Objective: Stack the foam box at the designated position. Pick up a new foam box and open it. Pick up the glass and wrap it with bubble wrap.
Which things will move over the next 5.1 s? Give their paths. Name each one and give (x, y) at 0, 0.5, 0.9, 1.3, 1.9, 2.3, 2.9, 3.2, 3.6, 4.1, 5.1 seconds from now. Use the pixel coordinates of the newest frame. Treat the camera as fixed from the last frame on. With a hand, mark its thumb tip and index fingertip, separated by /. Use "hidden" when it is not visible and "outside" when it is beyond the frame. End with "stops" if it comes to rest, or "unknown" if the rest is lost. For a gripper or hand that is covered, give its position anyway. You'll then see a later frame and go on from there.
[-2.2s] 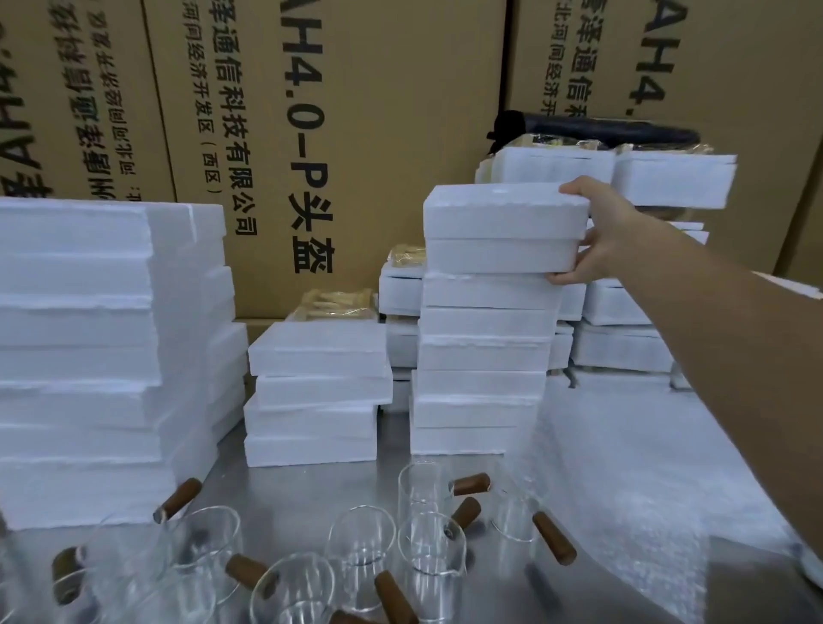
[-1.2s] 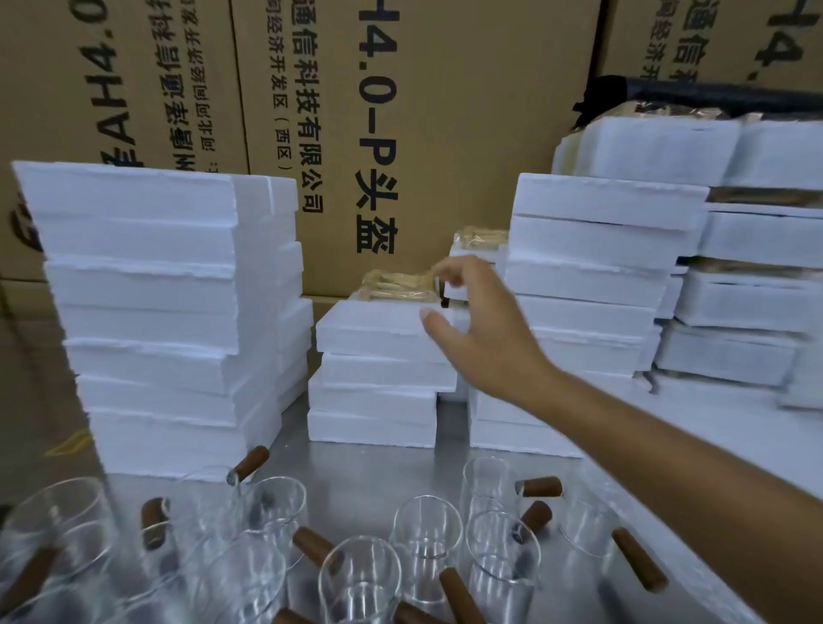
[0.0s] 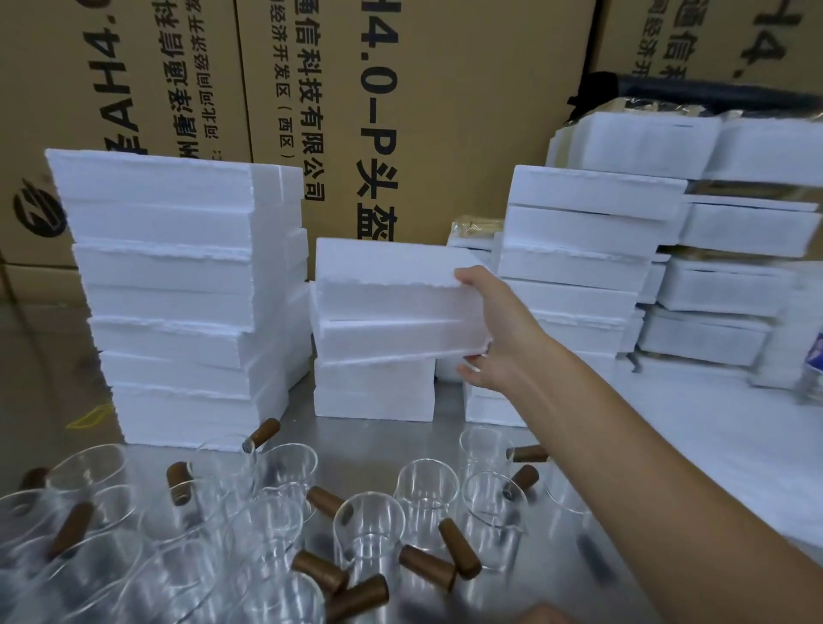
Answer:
white foam box lid: hidden (676, 502) (694, 534) (701, 523) (652, 548) (498, 606) outside outside stops
clear bubble wrap sheet: (720, 431) (720, 431) (720, 431) (720, 431) (720, 431) (720, 431) (720, 431) (720, 431) (720, 431) (796, 521) outside

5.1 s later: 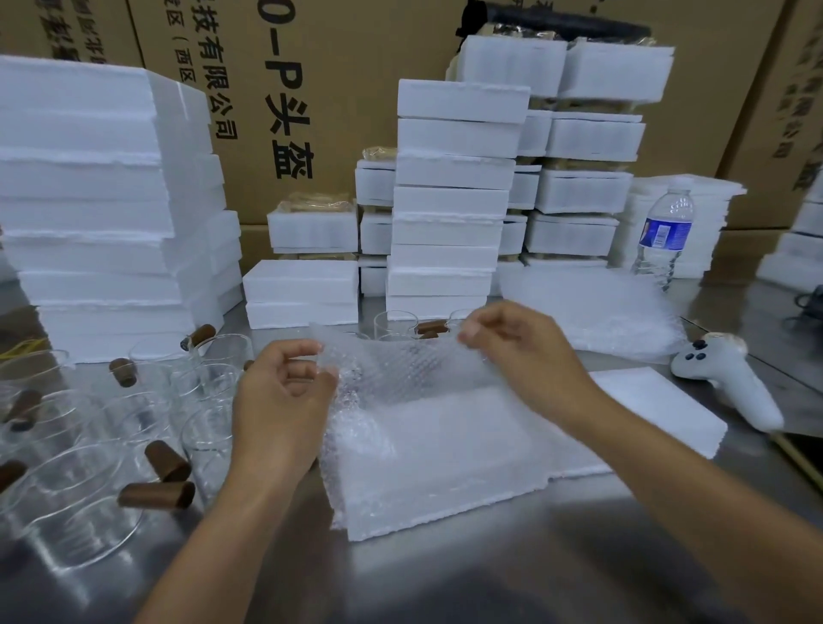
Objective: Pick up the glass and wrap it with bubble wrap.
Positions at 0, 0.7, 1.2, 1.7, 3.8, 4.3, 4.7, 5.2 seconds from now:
clear bubble wrap sheet: (418, 405) (400, 403) (397, 393) (375, 383) (442, 324) (487, 346) (454, 343) (414, 340)
glass cup with wooden handle: hidden (472, 337) (509, 264) (495, 311) (474, 335) (438, 345) (408, 354) (368, 365)
left hand: (332, 361)/(324, 343) (319, 361)/(312, 347) (324, 347)/(298, 322) (459, 387)/(451, 364) (491, 352)/(482, 335) (435, 333)/(415, 290) unknown
right hand: (459, 329)/(460, 334) (483, 348)/(508, 364) (540, 305)/(530, 327) (532, 361)/(522, 364) (503, 406)/(509, 422) unknown

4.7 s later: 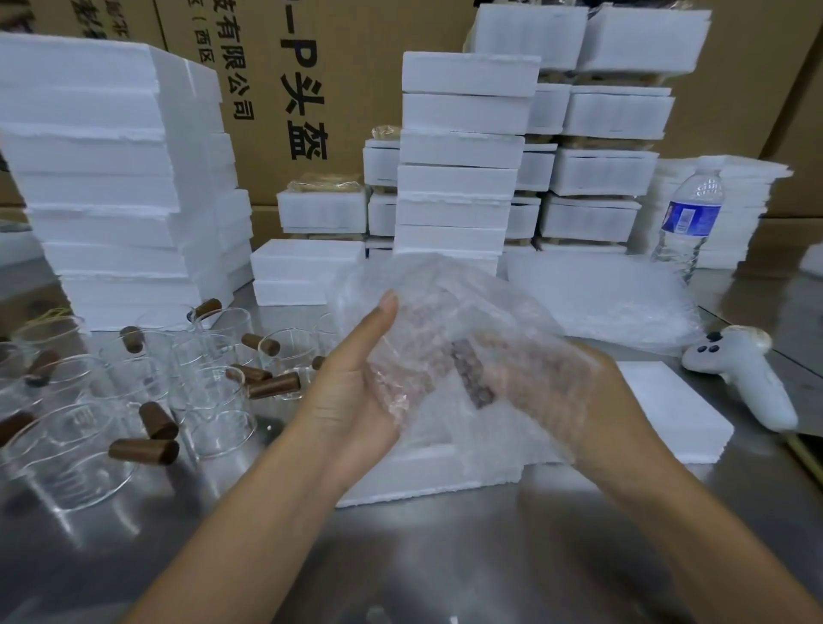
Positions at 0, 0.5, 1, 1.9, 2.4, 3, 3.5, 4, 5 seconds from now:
clear bubble wrap sheet: (426, 320) (383, 316) (381, 251) (438, 274) (426, 310) (407, 362) (414, 373) (383, 400) (499, 351)
glass cup with wooden handle: (366, 332) (327, 340) (278, 325) (302, 349) (343, 402) (346, 436) (355, 439) (347, 436) (488, 356)

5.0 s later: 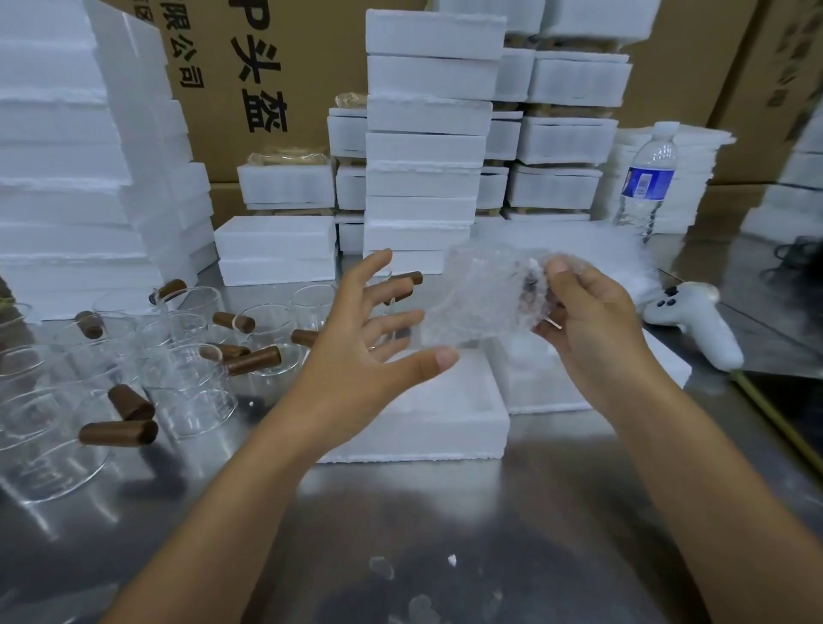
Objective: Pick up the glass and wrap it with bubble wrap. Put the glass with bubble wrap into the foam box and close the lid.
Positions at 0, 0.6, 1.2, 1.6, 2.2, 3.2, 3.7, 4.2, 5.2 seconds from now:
white foam box lid: (424, 412) (424, 412) (385, 399) (478, 292) (461, 191) (514, 324) (508, 331) (508, 340) (514, 328)
white foam box base: (559, 376) (559, 376) (559, 376) (559, 378) (513, 399) (513, 399) (513, 399) (506, 408) (514, 396)
clear bubble wrap sheet: (489, 293) (611, 308) (595, 330) (586, 330) (586, 330) hidden hidden hidden hidden
glass cup with wooden handle: (482, 291) (601, 306) (589, 332) (575, 332) (575, 332) hidden hidden hidden hidden
left hand: (459, 356)/(401, 240) (491, 362)/(496, 343) (501, 439)/(512, 398) (486, 315)/(509, 251) (387, 235)/(363, 203) (404, 308)/(409, 275) (397, 311)/(419, 277) (396, 319)/(421, 297) (417, 319)/(426, 275)
right hand: (547, 259)/(530, 257) (581, 292)/(578, 291) (565, 324)/(580, 324) (604, 328)/(609, 319) (603, 271)/(594, 263) (575, 313)/(543, 306) (561, 324)/(539, 319) (563, 328)/(532, 336) (568, 317)/(529, 314)

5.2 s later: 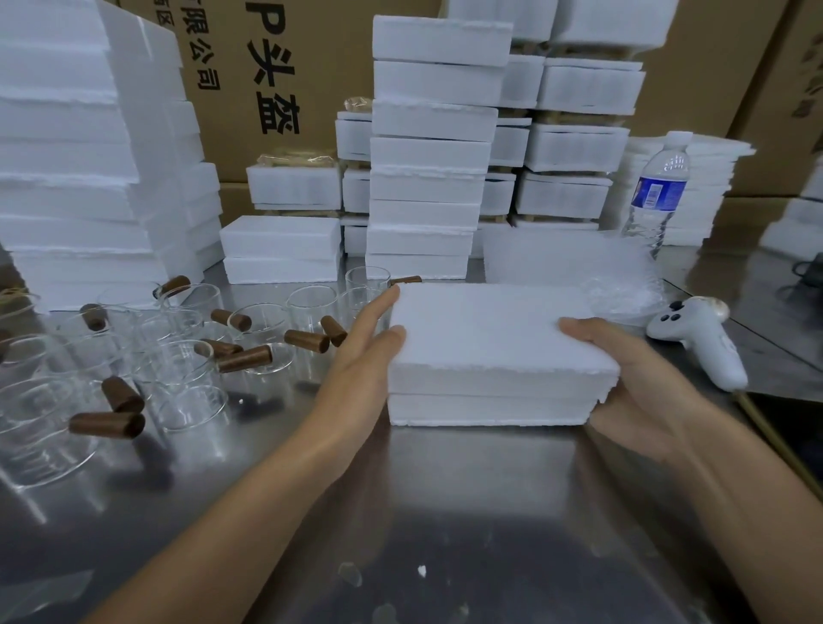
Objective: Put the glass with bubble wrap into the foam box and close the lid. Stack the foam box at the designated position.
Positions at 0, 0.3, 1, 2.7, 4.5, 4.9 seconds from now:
white foam box lid: (499, 338) (540, 291) (587, 258) (423, 247) (347, 228) (347, 228)
white foam box base: (491, 408) (517, 355) (547, 303) (422, 291) (386, 284) (386, 284)
glass cup with wooden handle: (369, 284) (369, 285) (369, 285) (337, 315) hidden hidden
glass cup with wooden handle: hidden hidden (366, 323) (328, 358) hidden hidden
left hand: (403, 325)/(414, 281) (395, 261)/(417, 249) (412, 302)/(389, 293) (370, 400)/(360, 346) unknown
right hand: (557, 329)/(521, 324) (604, 297)/(570, 292) (647, 286)/(612, 279) (458, 239)/(459, 251) unknown

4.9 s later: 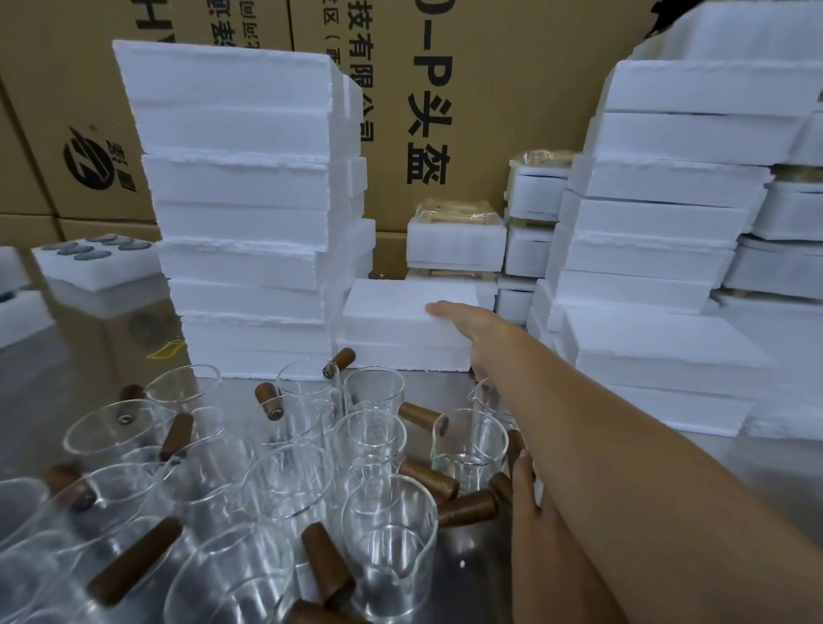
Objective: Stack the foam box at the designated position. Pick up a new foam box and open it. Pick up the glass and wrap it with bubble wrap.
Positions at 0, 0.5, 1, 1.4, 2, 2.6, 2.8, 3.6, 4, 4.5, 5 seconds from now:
white foam box lid: hidden hidden hidden outside outside outside (730, 489) outside outside (623, 616) (623, 616)
white foam box base: hidden hidden hidden (756, 538) outside hidden hidden hidden hidden hidden hidden
glass cup with wooden handle: hidden hidden hidden hidden (559, 488) (592, 508) stops

